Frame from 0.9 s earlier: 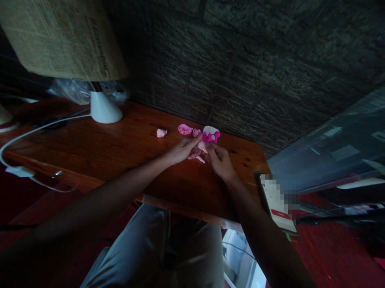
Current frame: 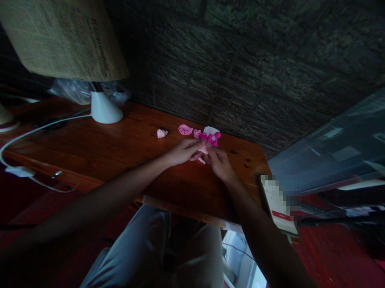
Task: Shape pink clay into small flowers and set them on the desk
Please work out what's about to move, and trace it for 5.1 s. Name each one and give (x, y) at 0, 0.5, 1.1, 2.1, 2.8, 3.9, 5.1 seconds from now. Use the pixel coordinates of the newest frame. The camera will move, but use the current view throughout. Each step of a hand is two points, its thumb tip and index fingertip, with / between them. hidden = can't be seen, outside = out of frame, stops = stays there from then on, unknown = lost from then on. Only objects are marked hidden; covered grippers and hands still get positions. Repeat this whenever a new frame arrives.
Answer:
left hand: (207, 140)/(199, 154) (207, 137)/(196, 153) (206, 149)/(198, 156) (208, 157)/(201, 164) (210, 157)/(202, 163) (209, 158)/(198, 164) (210, 149)/(205, 155)
right hand: (208, 143)/(207, 161) (207, 143)/(207, 158) (210, 141)/(208, 158) (204, 144)/(204, 162) (206, 145)/(205, 164) (206, 145)/(205, 157) (211, 142)/(201, 151)

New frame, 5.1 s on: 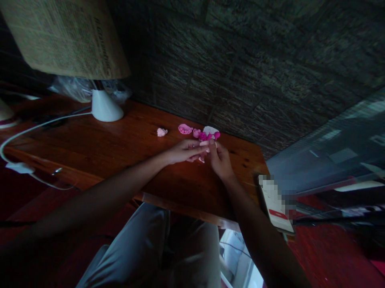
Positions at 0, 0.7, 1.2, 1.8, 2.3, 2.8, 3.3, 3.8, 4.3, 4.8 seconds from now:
right hand: (209, 141)/(200, 151) (210, 139)/(207, 156) (208, 142)/(207, 154) (205, 143)/(202, 154) (207, 142)/(203, 156) (206, 141)/(202, 155) (205, 144)/(205, 154) (208, 143)/(207, 151) (204, 144)/(204, 150) (206, 143)/(202, 144)

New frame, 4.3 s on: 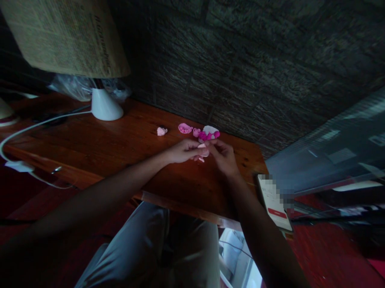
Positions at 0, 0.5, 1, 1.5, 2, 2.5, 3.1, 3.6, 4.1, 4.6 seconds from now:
pale pink clay petal: (203, 150) (203, 145) (204, 145) (203, 145) (205, 147) (204, 146) (204, 145) (203, 142) (204, 141) (202, 146)
left hand: (209, 152)/(205, 158) (204, 147)/(204, 148) (205, 145)/(200, 150) (204, 144)/(201, 149) (207, 146)/(201, 151) (206, 142)/(201, 147) (205, 141)/(200, 147) (203, 141)/(195, 149) (203, 140)/(193, 149) (205, 143)/(202, 145)
right hand: (204, 143)/(204, 149) (206, 141)/(202, 143) (204, 142)/(203, 145) (206, 141)/(203, 143) (205, 141)/(203, 144) (205, 142)/(203, 142) (204, 143)/(202, 141) (202, 145)/(199, 146) (203, 144)/(200, 145) (200, 144)/(198, 147)

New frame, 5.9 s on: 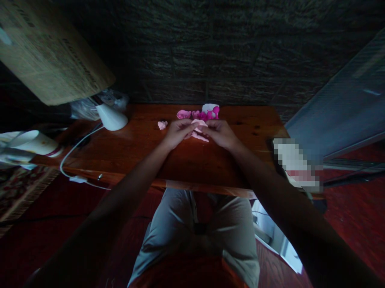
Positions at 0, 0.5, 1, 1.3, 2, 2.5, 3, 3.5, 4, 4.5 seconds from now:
pale pink clay petal: (199, 126) (201, 123) (193, 125) (194, 124) (191, 126) (191, 126) (195, 125) (194, 127) (194, 130) (206, 121)
left hand: (200, 124)/(197, 129) (203, 124)/(198, 128) (193, 123)/(189, 132) (194, 119)/(191, 130) (191, 123)/(185, 135) (192, 120)/(189, 130) (192, 121)/(191, 127) (193, 123)/(193, 127) (194, 125)/(193, 130) (195, 131)/(192, 123)
right hand: (198, 126)/(201, 133) (198, 126)/(200, 132) (192, 127)/(198, 138) (193, 124)/(201, 136) (191, 127)/(194, 136) (192, 125)/(194, 133) (195, 123)/(197, 130) (193, 126)/(195, 133) (191, 127)/(193, 136) (205, 117)/(204, 122)

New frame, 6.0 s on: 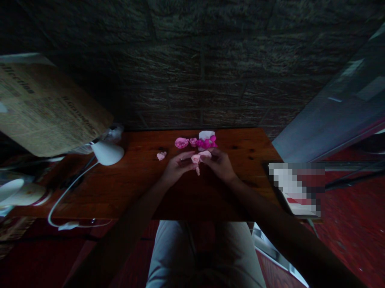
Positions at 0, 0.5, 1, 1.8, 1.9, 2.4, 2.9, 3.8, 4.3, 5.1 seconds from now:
pale pink clay petal: (205, 155) (204, 156) (202, 156) (205, 154) (204, 155) (204, 153) (204, 152) (199, 153) (199, 155) (196, 153)
pale pink clay flower bud with stem: (196, 162) (196, 161) (195, 160) (194, 158) (194, 158) (196, 158) (197, 157) stops
left hand: (197, 166)/(196, 154) (197, 162)/(196, 156) (196, 161)/(194, 154) (194, 158)/(194, 151) (194, 158)/(194, 151) (196, 160)/(195, 153) (196, 160)/(195, 152) (195, 159)/(194, 155) (197, 161)/(195, 158) (194, 159)/(193, 154)

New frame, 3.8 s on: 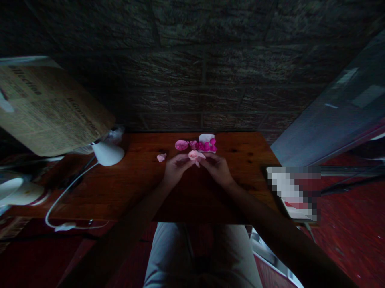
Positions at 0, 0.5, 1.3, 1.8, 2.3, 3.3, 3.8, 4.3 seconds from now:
right hand: (198, 159)/(197, 158) (200, 158)/(198, 157) (196, 163)/(195, 154) (196, 162)/(195, 157) (195, 162)/(196, 156) (193, 165)/(192, 168) (192, 169)/(196, 171) (193, 168)/(195, 174)

